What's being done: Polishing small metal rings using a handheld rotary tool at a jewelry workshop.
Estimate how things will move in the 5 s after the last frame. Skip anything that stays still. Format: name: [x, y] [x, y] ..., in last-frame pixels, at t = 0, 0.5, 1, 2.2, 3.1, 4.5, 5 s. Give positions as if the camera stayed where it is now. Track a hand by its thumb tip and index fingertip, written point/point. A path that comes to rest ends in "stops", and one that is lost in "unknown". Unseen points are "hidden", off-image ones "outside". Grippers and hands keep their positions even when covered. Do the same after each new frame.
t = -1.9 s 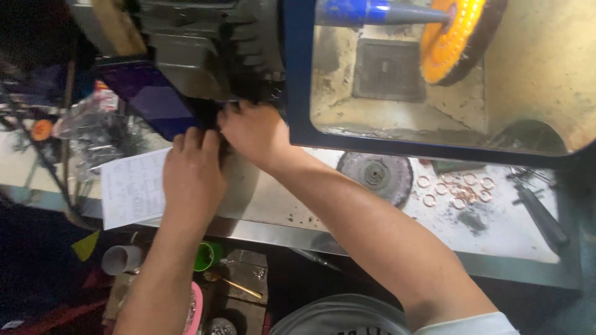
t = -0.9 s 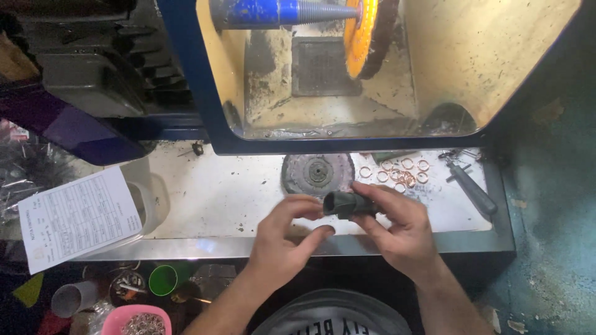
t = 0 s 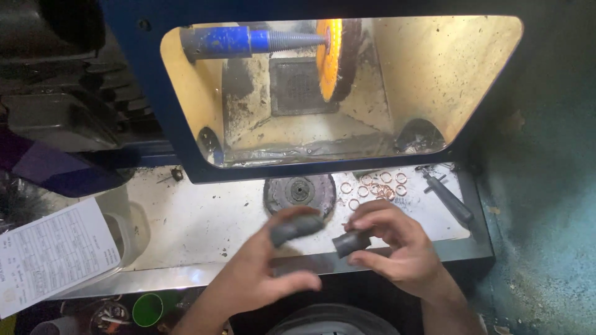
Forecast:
left hand: [319, 282]/[319, 221] [324, 275]/[326, 246] [347, 289]/[356, 276] [300, 253]/[298, 214] [278, 227]/[277, 199] [312, 235]/[309, 220] [311, 237]/[302, 230]
right hand: [350, 263]/[356, 229] [321, 295]/[328, 280] [349, 269]/[342, 237] [406, 181]/[422, 184] [322, 232]/[320, 224] [324, 222]/[338, 215] [341, 287]/[341, 290]

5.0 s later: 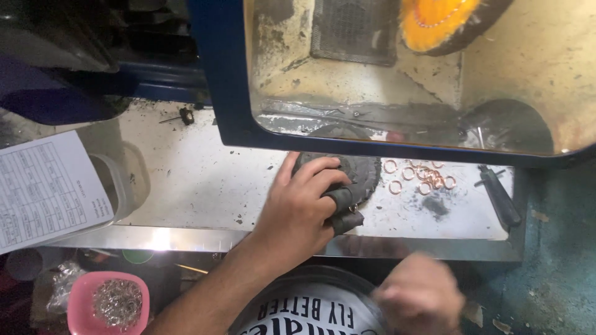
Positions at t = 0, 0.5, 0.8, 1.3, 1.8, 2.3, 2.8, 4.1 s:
gray handheld rotary tool: hidden hidden hidden [490, 200] [480, 191] [442, 209] [402, 210] [398, 208]
left hand: [348, 219]/[339, 210] [343, 215]/[335, 211] [356, 227]/[348, 193] [413, 226]/[417, 203] [407, 192]/[410, 188] [358, 221]/[343, 213] [348, 211]/[344, 200] [335, 212]/[338, 205]
right hand: [379, 284]/[377, 286] [259, 285]/[258, 262] [288, 282]/[286, 252] [483, 214]/[500, 186] [471, 197]/[486, 170] [437, 214]/[448, 199] [377, 219]/[401, 197] [379, 219]/[392, 196]

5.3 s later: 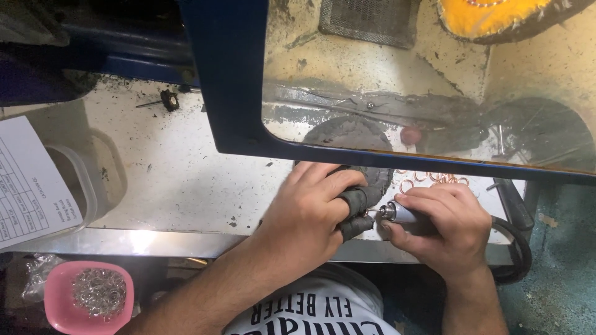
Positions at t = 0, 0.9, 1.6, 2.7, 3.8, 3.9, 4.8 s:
gray handheld rotary tool: [403, 214] [407, 213] [406, 212] [407, 214] [455, 214] [429, 200] [438, 189]
left hand: [335, 219]/[341, 216] [363, 219]/[347, 213] [351, 216]/[345, 212] [366, 218]/[355, 208] [363, 218]/[361, 220] [357, 221]/[361, 210] [349, 203]/[351, 212]
right hand: [381, 222]/[401, 201] [385, 223]/[401, 200] [382, 219]/[402, 199] [383, 223]/[401, 202] [401, 230]/[456, 189] [379, 222]/[432, 175] [383, 207]/[441, 171]

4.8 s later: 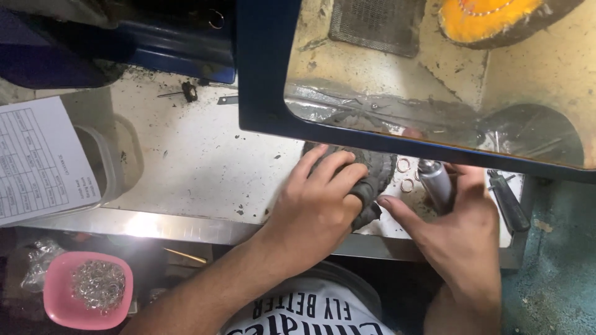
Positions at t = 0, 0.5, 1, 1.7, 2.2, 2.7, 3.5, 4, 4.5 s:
gray handheld rotary tool: [436, 184] [417, 174] [447, 185] [437, 192] [406, 211] [400, 207] [401, 209] [405, 210] [478, 212]
small copper ring: hidden [367, 199] [368, 199] [364, 203] [365, 203] [364, 205] [364, 205] [364, 205] [262, 167]
left hand: [352, 192]/[353, 201] [333, 198]/[347, 192] [350, 202]/[346, 196] [341, 210]/[342, 201] [331, 205]/[339, 203] [326, 204]/[340, 204] [325, 210]/[340, 207] [335, 210]/[345, 202] [271, 188]/[254, 156]
right hand: [384, 201]/[440, 168] [371, 195]/[415, 138] [396, 197]/[451, 150] [410, 194]/[451, 179] [382, 219]/[406, 197] [381, 217]/[399, 194] [383, 219]/[397, 197] [390, 219]/[408, 197] [451, 201]/[468, 187]

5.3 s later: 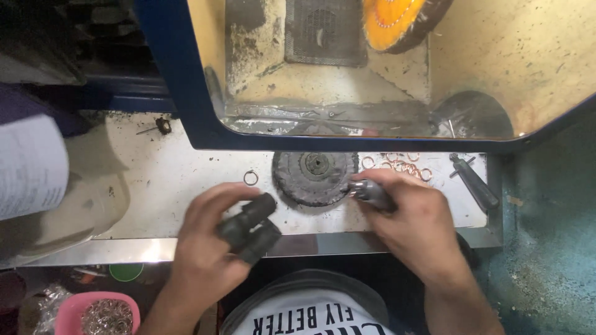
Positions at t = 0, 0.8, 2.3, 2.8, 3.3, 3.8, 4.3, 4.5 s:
gray handheld rotary tool: [372, 195] [375, 171] [391, 177] [390, 173] [431, 183] [431, 176] [414, 192] [392, 203]
left hand: [270, 239]/[255, 195] [324, 214]/[322, 197] [306, 213]/[314, 203] [307, 212]/[316, 201] [317, 214]/[325, 195] [316, 214]/[320, 204] [327, 212]/[316, 207] [324, 211]/[315, 208]
right hand: [359, 203]/[358, 176] [346, 198]/[372, 139] [351, 198]/[384, 169] [346, 200]/[389, 178] [411, 178]/[436, 166] [412, 170]/[439, 164] [396, 199]/[416, 178] [374, 204]/[395, 188]

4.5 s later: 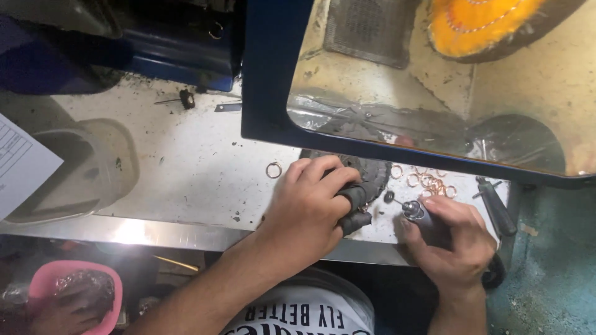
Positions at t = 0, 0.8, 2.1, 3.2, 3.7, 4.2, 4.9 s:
gray handheld rotary tool: [423, 220] [402, 212] [401, 212] [403, 209] [402, 211] [464, 213] [462, 210]
small copper ring: [363, 209] [365, 209] [367, 208] [366, 208] [366, 208] [365, 208] [275, 172]
left hand: [351, 218]/[342, 213] [331, 216]/[342, 214] [333, 217]/[343, 214] [334, 218]/[344, 215] [336, 217]/[344, 216] [354, 219]/[344, 212] [271, 197]/[243, 159]
right hand: [402, 217]/[429, 205] [378, 220]/[401, 199] [377, 219]/[399, 202] [379, 218]/[403, 199] [379, 218]/[401, 200] [439, 204]/[474, 197] [441, 202]/[454, 192]

